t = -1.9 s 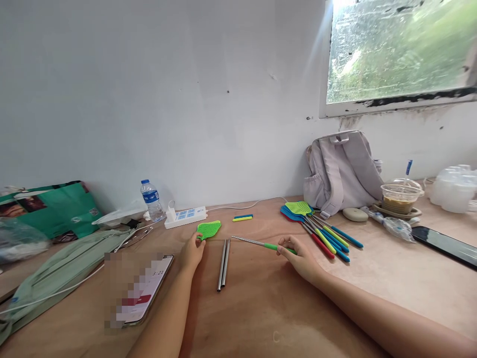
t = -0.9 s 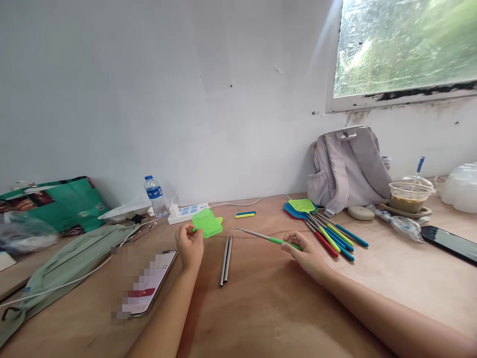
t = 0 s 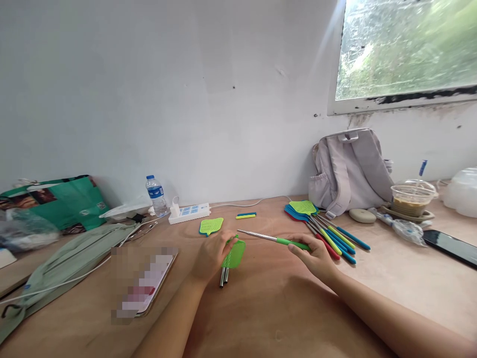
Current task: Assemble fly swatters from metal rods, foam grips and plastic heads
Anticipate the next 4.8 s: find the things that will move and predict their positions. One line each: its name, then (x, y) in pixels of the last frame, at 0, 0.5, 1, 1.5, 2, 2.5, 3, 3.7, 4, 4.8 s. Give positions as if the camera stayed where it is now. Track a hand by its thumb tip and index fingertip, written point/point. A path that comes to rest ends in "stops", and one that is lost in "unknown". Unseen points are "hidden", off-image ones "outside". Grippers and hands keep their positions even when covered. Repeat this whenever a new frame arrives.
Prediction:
green swatter head: (235, 255) (235, 264) (222, 235) (208, 244) (207, 245) (205, 253) (214, 237) (220, 250) (218, 250) (302, 200)
metal rod with green grip: (274, 239) (279, 241) (284, 237) (278, 250) (278, 246) (273, 256) (274, 246) (275, 250) (274, 251) (328, 217)
left hand: (233, 241)/(235, 235) (241, 248)/(237, 246) (237, 240)/(240, 240) (241, 255)/(239, 255) (238, 252)/(236, 257) (237, 261)/(232, 269) (242, 250)/(240, 235) (227, 238)/(225, 235) (226, 238)/(224, 235) (214, 239)/(213, 241)
right hand: (289, 246)/(284, 241) (296, 245)/(292, 242) (301, 241)/(298, 236) (298, 250)/(292, 246) (297, 249)/(291, 245) (291, 258)/(281, 252) (291, 251)/(283, 246) (291, 254)/(283, 249) (289, 258)/(282, 254) (333, 223)/(330, 224)

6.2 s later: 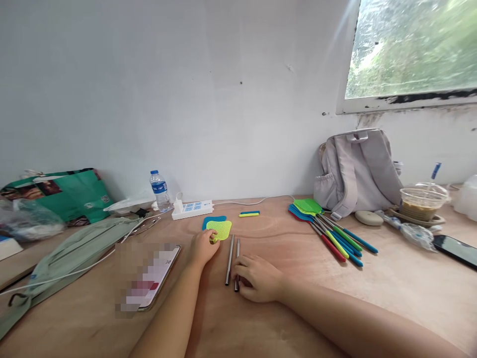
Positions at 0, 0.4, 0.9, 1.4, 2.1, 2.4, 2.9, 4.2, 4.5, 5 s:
metal rod: (238, 264) (238, 268) (235, 267) (238, 268) (265, 260) (267, 255) (268, 252) (261, 266) (273, 244) (273, 246)
yellow-green foam grip: (249, 215) (249, 215) (247, 219) (248, 229) (300, 274) (298, 278) (293, 268) (287, 265) (297, 248) (298, 254)
left hand: (217, 241)/(217, 235) (222, 249)/(231, 243) (230, 277)/(242, 276) (232, 285)/(244, 295) (262, 267)/(274, 262) (269, 259)/(274, 258) (272, 258)/(276, 256) (245, 246)/(254, 227) (209, 248)/(223, 245) (213, 249)/(224, 251)
right hand: (242, 288)/(234, 283) (249, 240)/(242, 232) (250, 225)/(251, 218) (258, 233)/(251, 230) (303, 279)/(297, 279) (309, 283)/(298, 282) (300, 274)/(297, 274) (293, 267)/(284, 267) (299, 251)/(292, 249) (301, 260)/(287, 254)

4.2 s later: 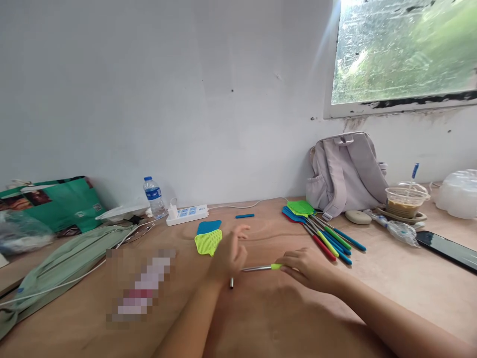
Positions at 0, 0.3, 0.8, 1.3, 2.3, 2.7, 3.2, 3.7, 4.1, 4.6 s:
yellow-green swatter head: (208, 243) (211, 242) (210, 240) (217, 245) (218, 255) (218, 257) (214, 240) (230, 240) stops
metal rod: (255, 268) (266, 246) (266, 248) (265, 249) (265, 260) (265, 260) (266, 250) (263, 248) stops
yellow-green foam grip: (279, 266) (288, 249) (289, 255) (289, 257) (290, 260) (290, 260) (291, 253) stops
left hand: (238, 249)/(247, 231) (203, 253)/(218, 249) (208, 254)/(219, 255) (214, 259)/(222, 261) (215, 266)/(225, 254) (221, 262)/(224, 263) (230, 239)/(233, 241) (237, 243)/(241, 246) stops
right hand: (284, 268)/(277, 268) (291, 252)/(285, 250) (293, 260)/(280, 256) (293, 262)/(281, 258) (296, 268)/(281, 262) (296, 268)/(282, 262) (290, 259)/(286, 253) (288, 257)/(283, 252) (287, 256)/(279, 250) (286, 258)/(276, 252)

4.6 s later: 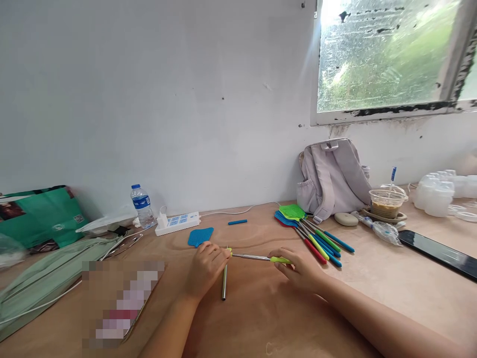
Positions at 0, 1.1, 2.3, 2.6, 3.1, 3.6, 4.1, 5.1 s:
yellow-green swatter head: (222, 252) (208, 267) (215, 267) (213, 268) (215, 270) (215, 256) (292, 211) (291, 212)
metal rod: (253, 257) (258, 265) (256, 265) (256, 266) (256, 269) (258, 256) (310, 224) (310, 225)
yellow-green foam grip: (280, 260) (278, 266) (279, 266) (278, 268) (277, 270) (280, 258) (323, 232) (333, 242)
left hand: (227, 255)/(232, 256) (237, 264)/(238, 274) unknown
right hand: (278, 265)/(269, 259) (279, 268)/(270, 266) (278, 268)/(267, 263) (278, 271)/(267, 267) (277, 272)/(267, 269) (280, 262)/(270, 255) (323, 233)/(318, 229) (281, 259)/(271, 249)

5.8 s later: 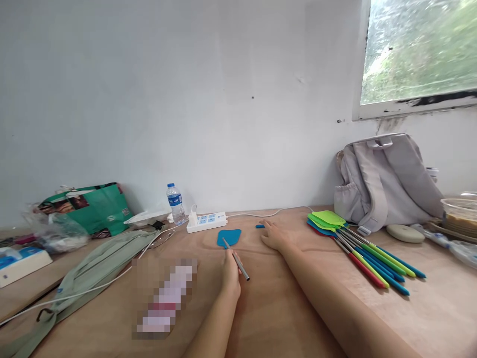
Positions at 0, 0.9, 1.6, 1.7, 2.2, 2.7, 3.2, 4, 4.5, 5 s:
blue swatter head: (229, 238) (229, 238) (229, 238) (229, 238) (229, 238) (229, 238) (230, 236) (250, 249) (269, 259) (268, 265)
metal rod: (236, 260) (250, 256) (262, 259) (264, 259) (272, 267) (266, 257) (278, 252) (276, 255) (296, 248) (305, 268)
blue foam grip: (262, 226) (318, 268) (315, 270) (315, 269) (316, 274) (299, 285) (304, 272) (304, 270) (330, 258) (348, 270)
left hand: (233, 247)/(236, 257) (245, 254)/(245, 260) (257, 254)/(257, 257) (258, 254)/(257, 258) (282, 265)/(275, 273) (273, 257)/(272, 266) (236, 255)/(231, 240) (250, 261)/(253, 253) (269, 279)/(278, 265) (273, 277)/(267, 254)
right hand: (264, 237)/(260, 225) (309, 268)/(313, 268) (309, 266)/(314, 266) (309, 266)/(314, 266) (310, 273)/(314, 268) (298, 287)/(302, 299) (303, 268)/(304, 285) (304, 270)/(305, 281) (330, 261)/(332, 266) (352, 273)/(354, 279)

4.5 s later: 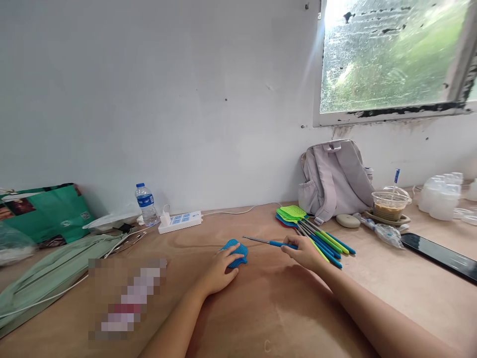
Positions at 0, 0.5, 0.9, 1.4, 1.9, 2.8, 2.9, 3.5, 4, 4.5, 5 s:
blue swatter head: (236, 253) (235, 259) (232, 257) (231, 256) (228, 254) (226, 257) (226, 256) (227, 256) (227, 255) (225, 247) (217, 274)
metal rod: (258, 241) (265, 257) (264, 260) (260, 259) (256, 255) (257, 256) (258, 255) (258, 255) (258, 255) (259, 249) (258, 266)
blue foam grip: (283, 246) (296, 254) (295, 255) (292, 255) (289, 255) (290, 254) (290, 255) (290, 256) (290, 257) (288, 252) (288, 262)
left hand: (236, 271)/(244, 258) (239, 269)/(236, 249) (235, 271)/(223, 248) (236, 271)/(225, 250) (214, 267)/(226, 251) (226, 257)/(227, 257) (225, 257)/(227, 257) (224, 257)/(228, 258) (225, 256)/(228, 256) (228, 255)/(215, 230) (226, 256)/(220, 257)
right hand: (286, 249)/(288, 253) (301, 257)/(303, 262) (300, 259)/(302, 264) (295, 259)/(296, 263) (292, 259)/(292, 263) (294, 260)/(286, 260) (294, 260)/(286, 260) (294, 262)/(285, 262) (289, 263)/(283, 265) (283, 257)/(276, 252) (283, 269)/(282, 271)

